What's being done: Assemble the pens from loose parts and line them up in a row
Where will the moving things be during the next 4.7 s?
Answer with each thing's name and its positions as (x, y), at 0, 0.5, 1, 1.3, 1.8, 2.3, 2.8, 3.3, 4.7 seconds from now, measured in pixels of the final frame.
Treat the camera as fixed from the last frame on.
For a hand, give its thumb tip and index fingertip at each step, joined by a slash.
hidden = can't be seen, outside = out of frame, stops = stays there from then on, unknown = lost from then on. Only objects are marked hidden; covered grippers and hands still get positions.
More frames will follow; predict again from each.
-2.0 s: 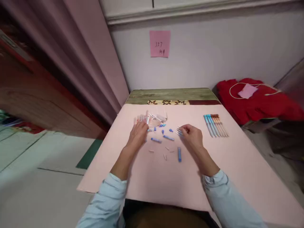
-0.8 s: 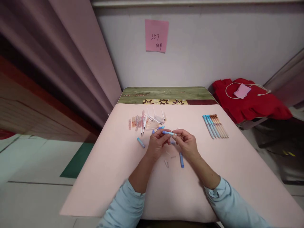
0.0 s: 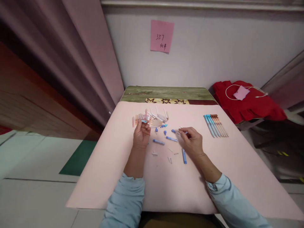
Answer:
blue pen grip section: (144, 121) (145, 123) (156, 126) (163, 127) (165, 130) (164, 128) (154, 125) stops
small metal spring: (170, 150) (170, 149) (171, 149) (174, 135) (170, 130) (177, 131) (178, 134) (174, 140) (178, 137)
left hand: (141, 118)/(144, 120) (141, 119)/(144, 121) (153, 122)/(155, 125) (161, 125)/(162, 127) (164, 127)/(164, 128) (161, 125)/(162, 127) (151, 123)/(152, 123) stops
right hand: (182, 132)/(180, 131) (173, 139)/(171, 140) (175, 149)/(175, 150) (175, 136)/(176, 137) (171, 132)/(170, 132) (177, 126)/(177, 128) (182, 136)/(181, 136) (175, 141)/(175, 139) (181, 138)/(179, 138)

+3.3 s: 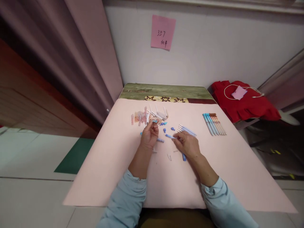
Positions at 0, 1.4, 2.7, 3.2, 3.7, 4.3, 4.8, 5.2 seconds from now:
blue pen grip section: (155, 122) (155, 122) (163, 124) (164, 125) (165, 125) (162, 124) (153, 121) (153, 121)
small metal spring: (173, 138) (177, 135) (166, 125) (168, 126) (168, 126) hidden hidden hidden
left hand: (151, 121)/(153, 121) (151, 120)/(153, 121) (160, 123)/(161, 123) (163, 124)/(164, 124) (162, 125)/(164, 124) (159, 123)/(161, 123) (150, 121)/(152, 120) (150, 120)/(152, 120)
right hand: (175, 139)/(174, 137) (180, 136)/(179, 136) (168, 126)/(167, 125) (170, 128)/(168, 126) (170, 128)/(169, 125) (195, 134)/(193, 134) (192, 151)/(190, 151) (185, 158)/(187, 154)

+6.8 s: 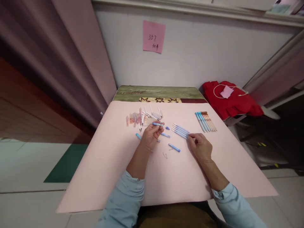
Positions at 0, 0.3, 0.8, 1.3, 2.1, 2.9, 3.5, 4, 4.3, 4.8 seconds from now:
blue pen grip section: (157, 124) (156, 123) (157, 123) (157, 123) (152, 121) (155, 123) stops
light blue pen barrel with refill: (181, 135) (181, 135) (180, 135) (180, 136) (166, 126) (169, 128) stops
left hand: (160, 126)/(159, 123) (158, 124)/(157, 122) (158, 125)/(158, 122) (158, 125)/(158, 122) (152, 122)/(151, 122) (158, 123)/(156, 123) (161, 125)/(159, 124) (161, 124)/(160, 124) (163, 125)/(162, 124) (162, 124)/(164, 125)
right hand: (190, 137)/(189, 136) (186, 138)/(187, 137) (187, 137)/(187, 137) (187, 138)/(186, 135) (175, 128)/(172, 127) (176, 130)/(172, 127) (176, 131)/(174, 129) (175, 131)/(175, 130) (174, 131)/(175, 130) (171, 134)/(171, 132)

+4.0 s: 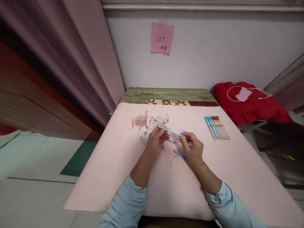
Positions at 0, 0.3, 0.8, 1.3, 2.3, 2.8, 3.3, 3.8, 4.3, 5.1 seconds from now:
blue pen grip section: (162, 128) (161, 127) (160, 127) (161, 126) (162, 127) (163, 126) (163, 127) (163, 127) (164, 125) (176, 122)
left hand: (166, 129)/(165, 128) (168, 130)/(167, 128) (167, 129)/(169, 130) (168, 129)/(170, 131) (169, 130)/(170, 131) (166, 128)/(170, 131) (170, 131)/(170, 132) (170, 131)/(171, 133) (169, 130)/(168, 133) (163, 128)/(162, 129)
right hand: (181, 137)/(182, 136) (180, 138)/(181, 136) (176, 140)/(177, 138) (179, 139)/(177, 142) (174, 141)/(177, 138) (175, 140)/(176, 141) (178, 140)/(176, 144) (177, 140)/(175, 147) (174, 142)/(173, 142) (180, 137)/(175, 137)

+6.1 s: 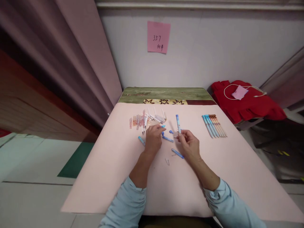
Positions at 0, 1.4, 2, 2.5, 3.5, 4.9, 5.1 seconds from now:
blue pen grip section: (178, 120) (162, 130) (161, 130) (162, 131) (160, 129) (166, 132) (168, 133)
light blue pen barrel with refill: (180, 131) (173, 135) (172, 135) (172, 136) (171, 135) (181, 134) (182, 134)
small blue pen tip: (163, 134) (158, 128) (157, 127) (157, 128) (155, 126) (160, 131) (161, 132)
left hand: (160, 132)/(166, 130) (157, 126)/(157, 125) (155, 126)/(157, 125) (156, 127)/(159, 124) (155, 125)/(155, 123) (159, 129)/(157, 127) (160, 129)/(160, 129)
right hand: (179, 134)/(179, 134) (176, 138)/(175, 137) (176, 139)/(174, 137) (175, 139)/(173, 138) (175, 138)/(173, 136) (180, 134)/(182, 131) (182, 133)/(184, 132)

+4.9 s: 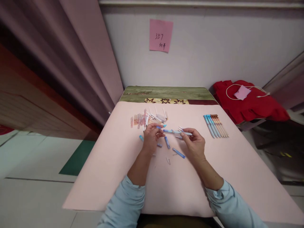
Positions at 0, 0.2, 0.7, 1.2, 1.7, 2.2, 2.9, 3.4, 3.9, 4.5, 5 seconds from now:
blue pen grip section: (167, 131) (169, 132) (175, 129) (166, 129) (166, 130) (165, 127) (165, 128) (163, 127) (163, 128) (161, 128) (158, 127)
light blue pen barrel with refill: (182, 133) (184, 133) (190, 129) (177, 133) (172, 139) (173, 136) (172, 140) (172, 137) (174, 137) stops
small blue pen tip: (161, 130) (162, 131) (166, 134) hidden hidden hidden hidden hidden hidden hidden (164, 137)
left hand: (160, 128)/(158, 126) (161, 128)/(161, 128) (165, 136)/(167, 137) (167, 128)/(167, 124) (167, 128)/(165, 123) (169, 130)/(168, 128) (170, 131)/(169, 131) (170, 129)/(168, 129) (169, 129)/(167, 128) (167, 128)/(165, 127) (156, 125)/(157, 121)
right hand: (182, 133)/(183, 131) (183, 133)/(185, 131) (192, 128)/(192, 129) (181, 133)/(182, 134) (171, 142)/(170, 141) (175, 138)/(172, 140) (173, 142)/(172, 147) (175, 139)/(173, 145) (174, 139)/(177, 141) (174, 140)/(179, 141) (178, 140)/(181, 143)

